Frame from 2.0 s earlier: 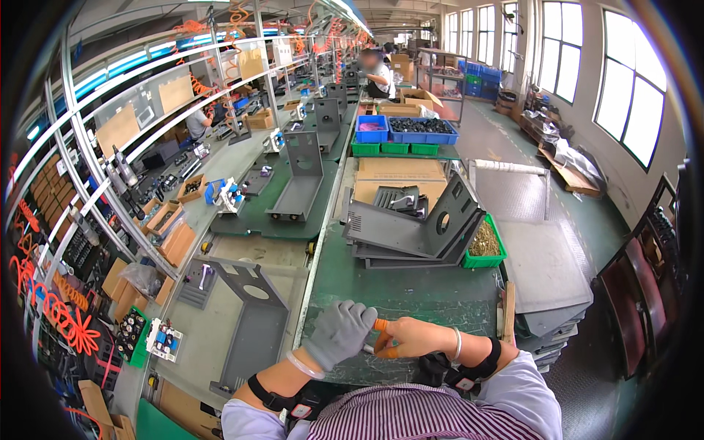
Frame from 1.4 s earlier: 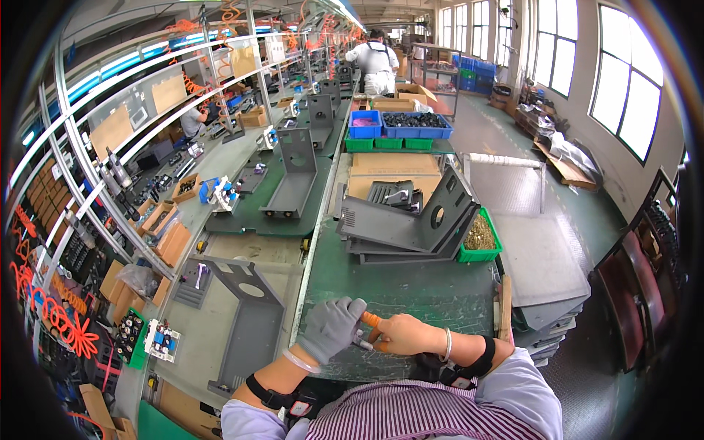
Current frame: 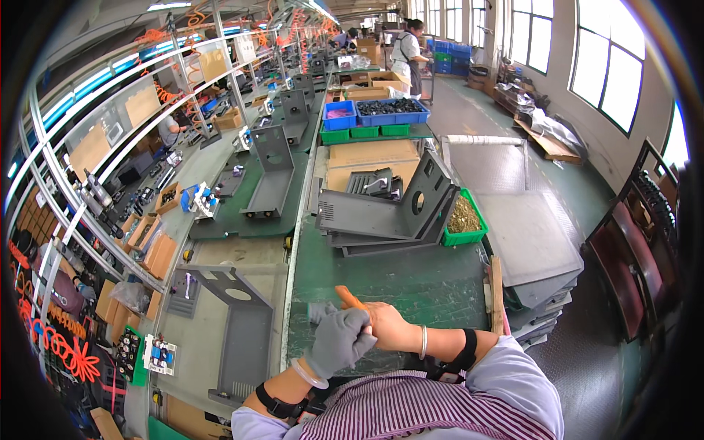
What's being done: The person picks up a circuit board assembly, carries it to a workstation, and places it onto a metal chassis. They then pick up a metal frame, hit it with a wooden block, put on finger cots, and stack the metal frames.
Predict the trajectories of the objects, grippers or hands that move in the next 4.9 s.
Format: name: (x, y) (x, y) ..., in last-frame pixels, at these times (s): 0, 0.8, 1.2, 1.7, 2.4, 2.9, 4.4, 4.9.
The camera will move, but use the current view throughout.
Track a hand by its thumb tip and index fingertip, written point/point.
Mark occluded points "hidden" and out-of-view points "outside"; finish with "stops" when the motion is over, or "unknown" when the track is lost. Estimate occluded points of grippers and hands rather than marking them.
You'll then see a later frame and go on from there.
left hand: (370, 329)/(362, 325) (362, 314)/(356, 311) (359, 316)/(350, 304) (355, 330)/(351, 320) (320, 321)/(310, 298) (350, 361)/(345, 348) (326, 311)/(330, 308) (348, 326)/(345, 322)
right hand: (358, 334)/(341, 306) (368, 297)/(339, 283) (347, 295)/(342, 273) (344, 320)/(338, 281) (349, 341)/(326, 306) (370, 361)/(356, 355) (332, 329)/(326, 318) (336, 293)/(327, 287)

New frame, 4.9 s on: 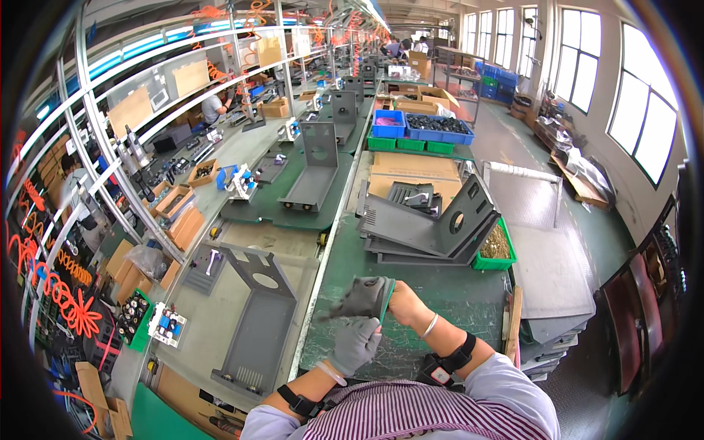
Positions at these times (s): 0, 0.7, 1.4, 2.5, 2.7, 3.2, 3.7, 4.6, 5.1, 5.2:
left hand: (380, 330)/(378, 325) (401, 336)/(402, 330) (405, 338)/(406, 330) (336, 309)/(327, 313) (350, 314)/(342, 320) (344, 317)/(336, 321) (360, 330)/(362, 319) (388, 317)/(393, 311) (345, 298)/(343, 299) (343, 298)/(340, 298)
right hand: (372, 296)/(363, 289) (343, 293)/(349, 288) (354, 291)/(347, 288) (405, 252)/(398, 279) (392, 273)/(387, 291) (432, 272)/(384, 270) (414, 309)/(363, 305) (427, 271)/(375, 278) (399, 305)/(338, 299) (399, 304)/(337, 301)

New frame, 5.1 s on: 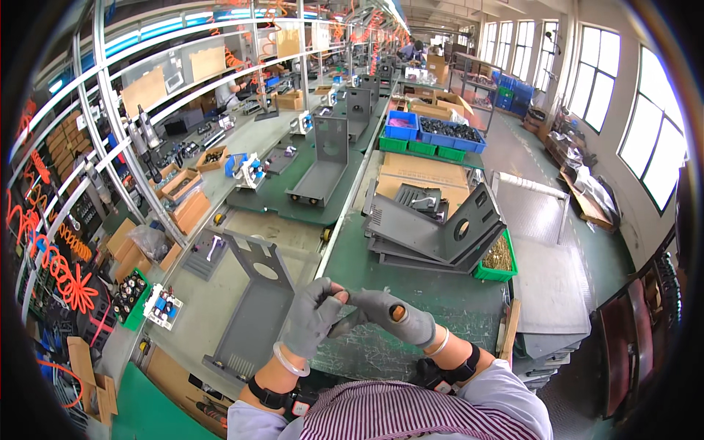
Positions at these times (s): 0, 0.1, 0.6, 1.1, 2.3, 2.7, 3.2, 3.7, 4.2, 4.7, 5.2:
left hand: (345, 295)/(343, 296) (343, 296)/(340, 295) (338, 302)/(334, 297) (349, 316)/(339, 315) (349, 314)/(344, 303) (341, 324)/(348, 322) (316, 304)/(327, 302) (342, 316)/(332, 302) (323, 333)/(333, 339) (349, 346)/(349, 337) (289, 373)/(274, 371)
right hand: (399, 308)/(338, 296) (399, 306)/(337, 297) (402, 300)/(344, 306) (389, 309)/(341, 316) (375, 333)/(338, 307) (396, 327)/(338, 325) (407, 318)/(337, 306) (385, 309)/(329, 301) (310, 304)/(287, 313) (220, 304)/(203, 332) (213, 320)/(208, 312)

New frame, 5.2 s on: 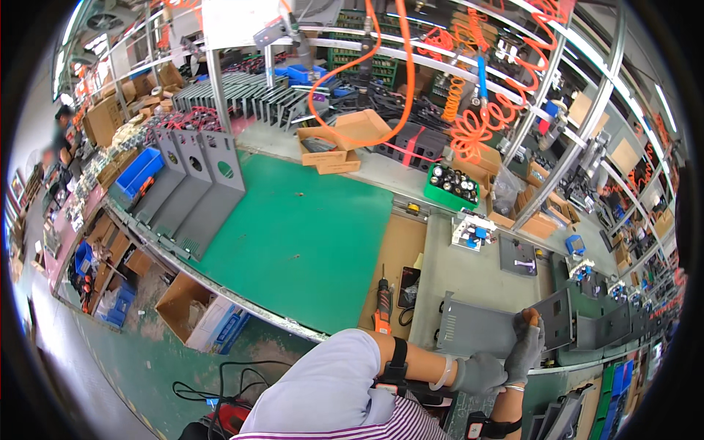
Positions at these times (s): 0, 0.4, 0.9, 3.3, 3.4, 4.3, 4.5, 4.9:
grey L-shaped metal frame: (213, 203) (213, 203) (213, 203) (176, 188) (176, 188) (234, 214) (229, 210) (229, 212)
left hand: (498, 395)/(491, 380) (453, 409)/(445, 396) (375, 402)/(377, 395) (155, 242)/(159, 240) (154, 241)/(158, 240) (169, 231)/(160, 233) (143, 228)/(139, 233) (147, 243)/(147, 242)
right hand: (536, 322)/(532, 310) (490, 343)/(485, 328) (363, 304)/(364, 282) (202, 137)/(207, 133) (202, 138)/(207, 134) (301, 182)/(308, 176) stops

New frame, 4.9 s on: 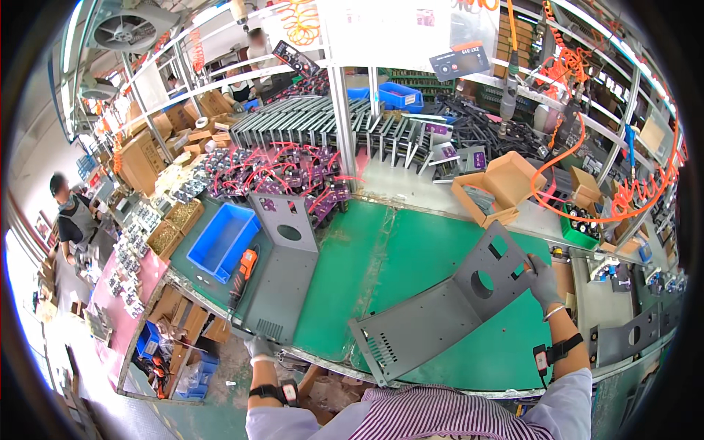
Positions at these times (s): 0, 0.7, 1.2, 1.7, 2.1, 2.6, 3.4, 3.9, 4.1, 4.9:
grey L-shaped metal frame: (444, 310) (445, 311) (484, 319) hidden hidden hidden hidden hidden hidden hidden
grey L-shaped metal frame: (282, 273) (313, 283) (445, 293) (459, 313) (454, 318) (492, 351) hidden hidden hidden hidden
left hand: (259, 334)/(258, 332) (266, 358)/(268, 355) (343, 350)/(345, 333) (357, 347)/(355, 340) (356, 319)/(375, 319) (495, 302)/(498, 313) unknown
right hand: (529, 268)/(530, 257) (528, 269)/(528, 257) (559, 251)/(545, 246) (530, 268)/(525, 250) (509, 273)/(510, 246) (555, 336)/(558, 304) unknown

